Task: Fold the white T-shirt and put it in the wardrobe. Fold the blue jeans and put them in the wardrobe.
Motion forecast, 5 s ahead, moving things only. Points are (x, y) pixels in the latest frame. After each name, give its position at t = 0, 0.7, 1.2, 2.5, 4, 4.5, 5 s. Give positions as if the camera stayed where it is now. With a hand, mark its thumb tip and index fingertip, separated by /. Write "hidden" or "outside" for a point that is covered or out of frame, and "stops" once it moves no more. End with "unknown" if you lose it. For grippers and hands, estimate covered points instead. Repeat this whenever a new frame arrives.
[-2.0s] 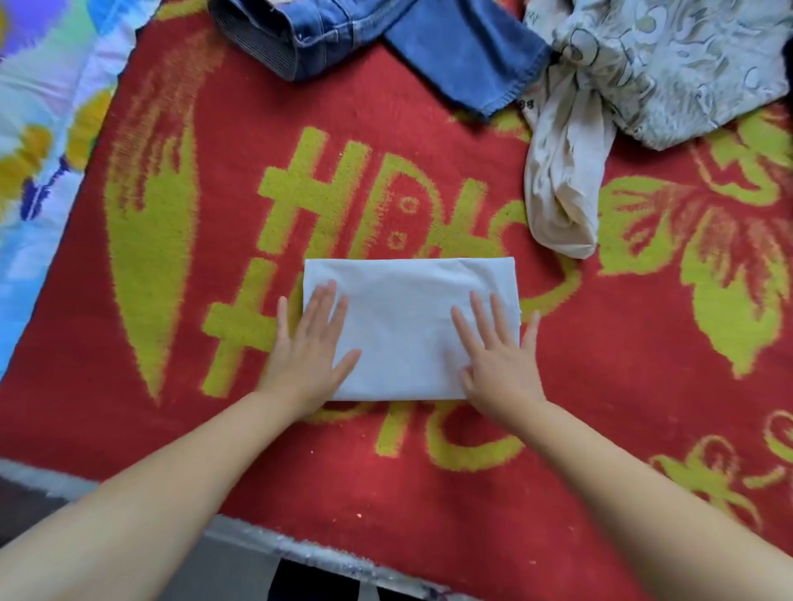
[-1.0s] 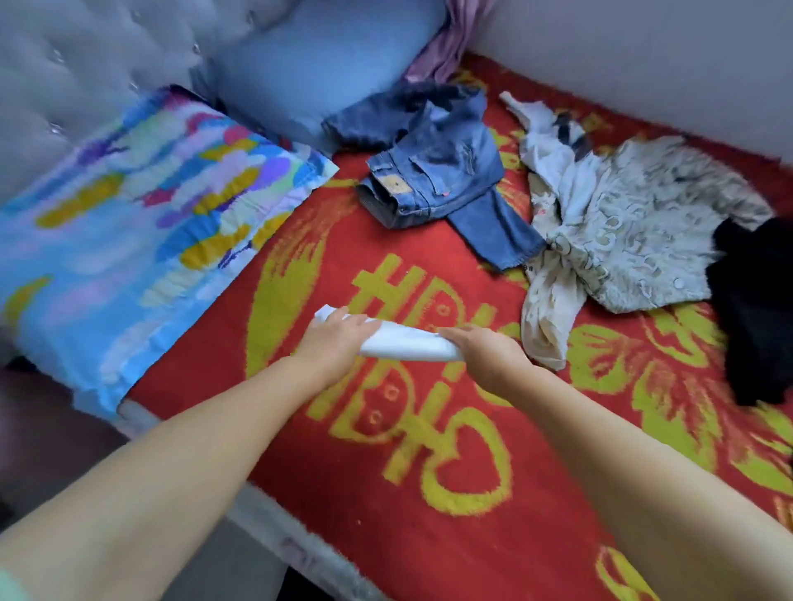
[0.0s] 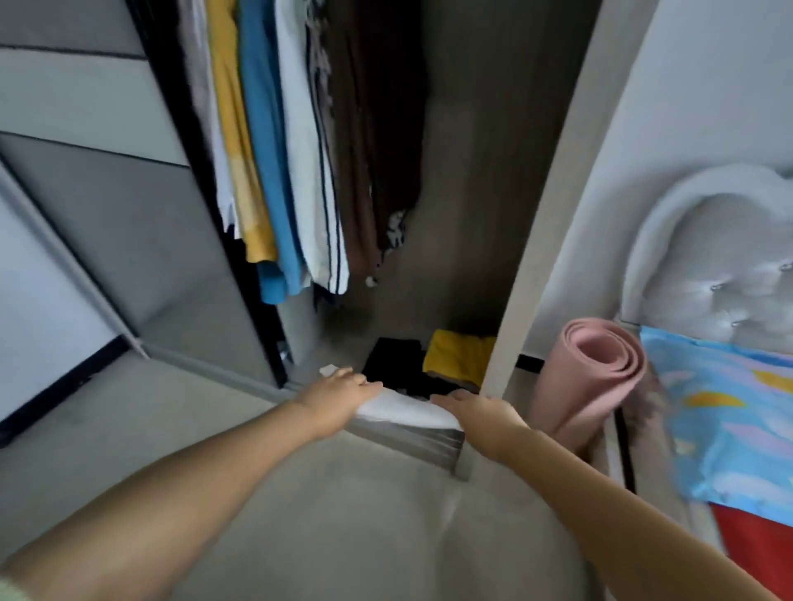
white T-shirt: (399, 408) (327, 357) (362, 359) (376, 332) hidden hidden hidden
left hand: (340, 394)/(384, 375) (287, 353)/(316, 344) (340, 350)/(357, 346) (377, 339)/(381, 338) outside outside outside
right hand: (474, 417)/(430, 387) (369, 362)/(348, 349) (387, 363)/(377, 353) (396, 349)/(398, 341) outside outside outside

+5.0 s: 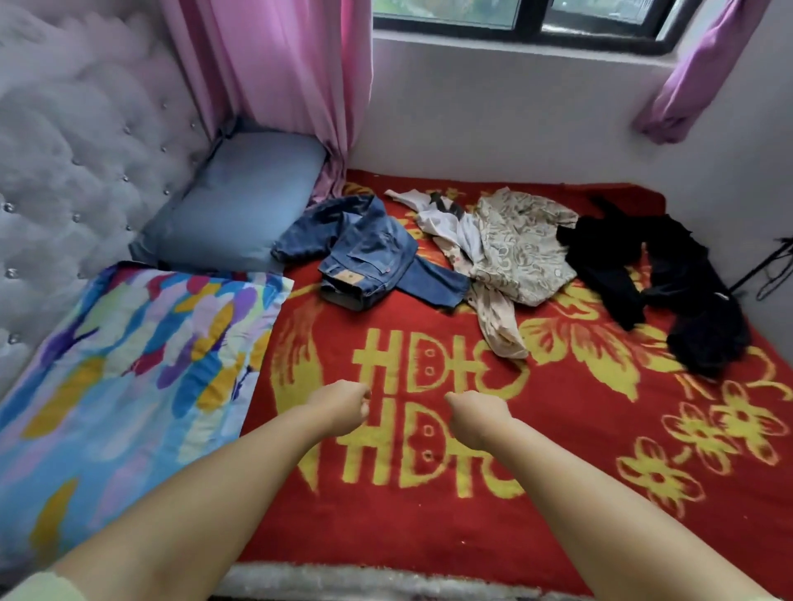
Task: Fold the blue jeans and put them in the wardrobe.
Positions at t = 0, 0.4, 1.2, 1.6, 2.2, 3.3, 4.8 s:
blue jeans: (367, 252) (367, 252) (367, 253) (368, 269) (365, 325) (599, 404) (549, 403)
left hand: (366, 396)/(370, 389) (364, 351)/(365, 346) (356, 316)/(351, 301) (356, 338)/(353, 335) (351, 400)/(330, 384) outside/(786, 505) (448, 433)/(443, 437)
right hand: (462, 410)/(454, 403) (416, 347)/(410, 347) (377, 294)/(375, 287) (385, 304)/(397, 299) (441, 344)/(423, 333) outside (639, 514)/(631, 513)

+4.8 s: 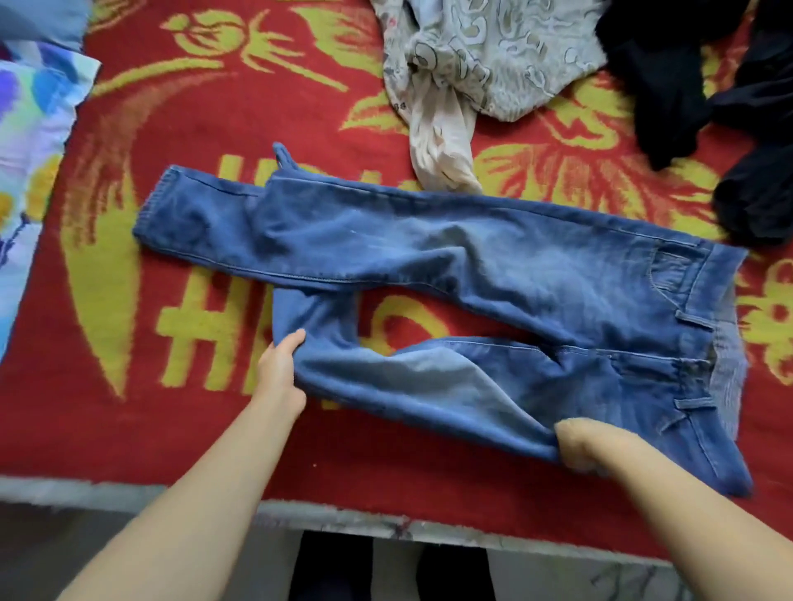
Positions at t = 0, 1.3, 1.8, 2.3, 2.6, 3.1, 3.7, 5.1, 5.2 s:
blue jeans: (483, 291) (349, 299) (306, 272) (345, 264) (337, 276) (365, 288) (391, 348) (452, 369) (458, 370)
left hand: (312, 332)/(314, 332) (117, 284)/(116, 253) (53, 347)/(18, 330) (171, 222)/(179, 229) (90, 199)/(72, 195) (164, 205)/(175, 196) (106, 379)/(122, 370) (520, 447)/(534, 398) (518, 421)/(526, 372)
right hand: (565, 450)/(557, 440) (285, 265)/(286, 232) (234, 245)/(226, 238) (243, 291)/(235, 285) (340, 208)/(332, 179) (400, 215)/(395, 209) (359, 416)/(355, 396) (731, 408)/(745, 392) (692, 421)/(683, 418)

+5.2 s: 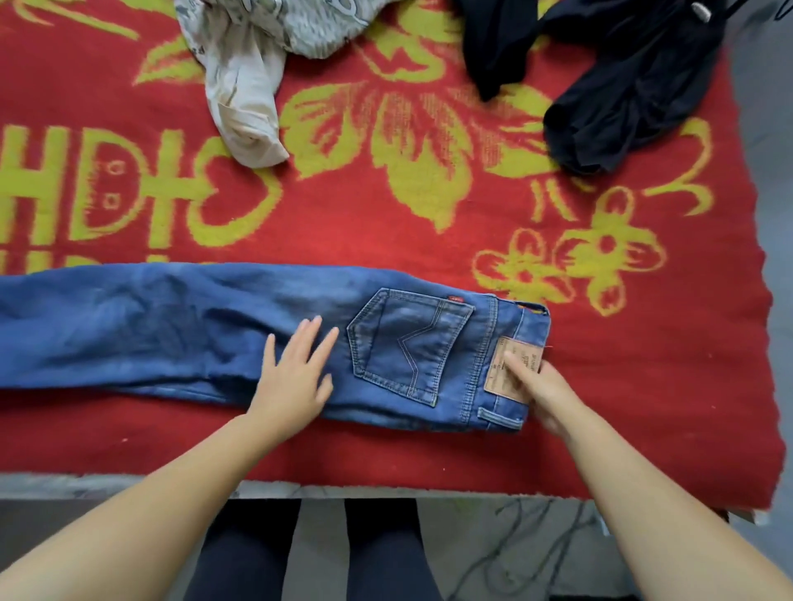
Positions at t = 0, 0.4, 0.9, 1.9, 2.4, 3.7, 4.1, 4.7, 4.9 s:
blue jeans: (254, 335) (289, 336) (293, 337) (247, 334) (220, 339) outside outside outside outside
left hand: (322, 379)/(330, 330) (256, 400)/(255, 352) (235, 390)/(249, 375) (363, 326)/(347, 282) (327, 343)/(317, 306) outside/(24, 300) outside outside outside
right hand: (499, 362)/(505, 359) (563, 330)/(568, 323) (567, 318)/(573, 311) (390, 326)/(385, 282) (385, 310)/(390, 298) (11, 335)/(36, 319) outside outside outside

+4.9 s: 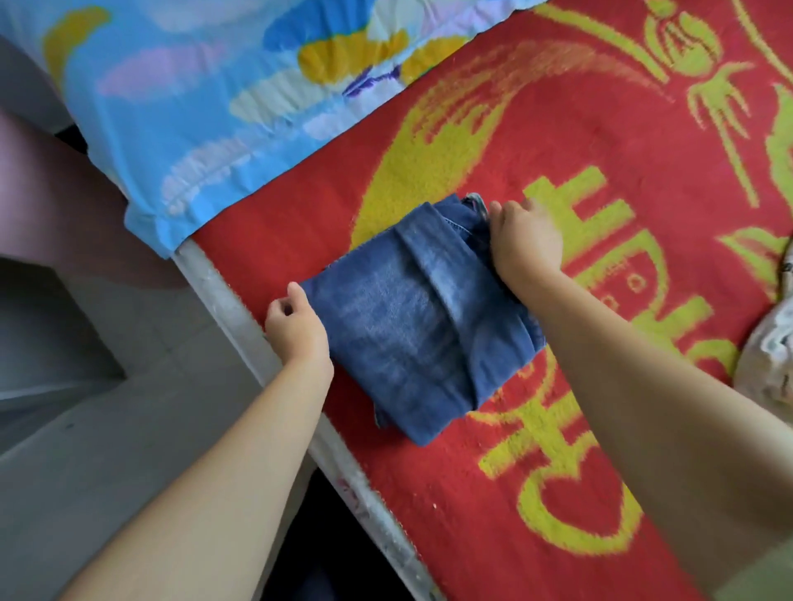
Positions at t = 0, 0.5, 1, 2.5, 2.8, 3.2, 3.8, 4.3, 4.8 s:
blue jeans: (419, 316) (426, 317) (424, 312) outside hidden outside outside outside outside
left hand: (291, 285)/(310, 306) (355, 336)/(365, 352) (425, 351)/(391, 312) outside unknown
right hand: (494, 201)/(502, 220) (488, 242)/(499, 260) (470, 331)/(456, 291) outside unknown

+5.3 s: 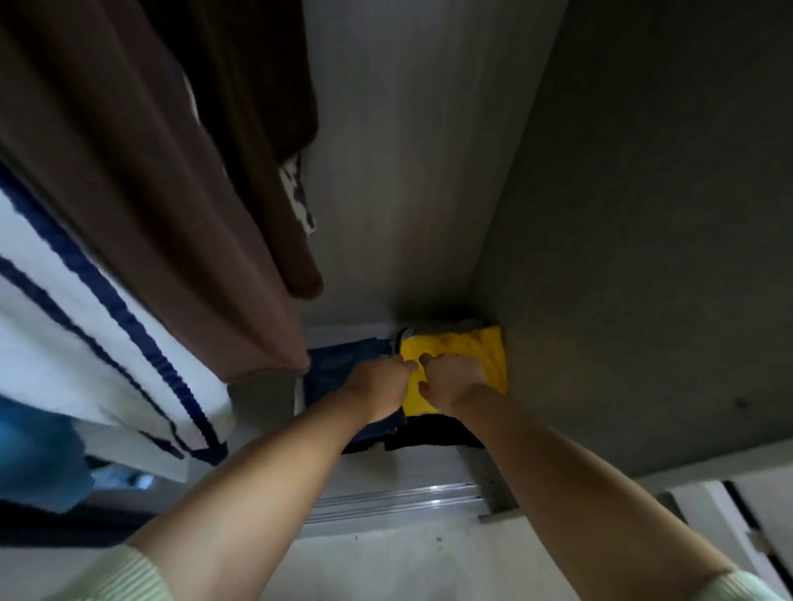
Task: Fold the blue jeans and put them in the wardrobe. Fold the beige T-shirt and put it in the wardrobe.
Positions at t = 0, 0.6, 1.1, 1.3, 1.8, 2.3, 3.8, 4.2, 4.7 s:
left hand: (401, 375)/(412, 365) (581, 334)/(595, 321) unknown
right hand: (420, 373)/(424, 361) (722, 394)/(704, 402) unknown

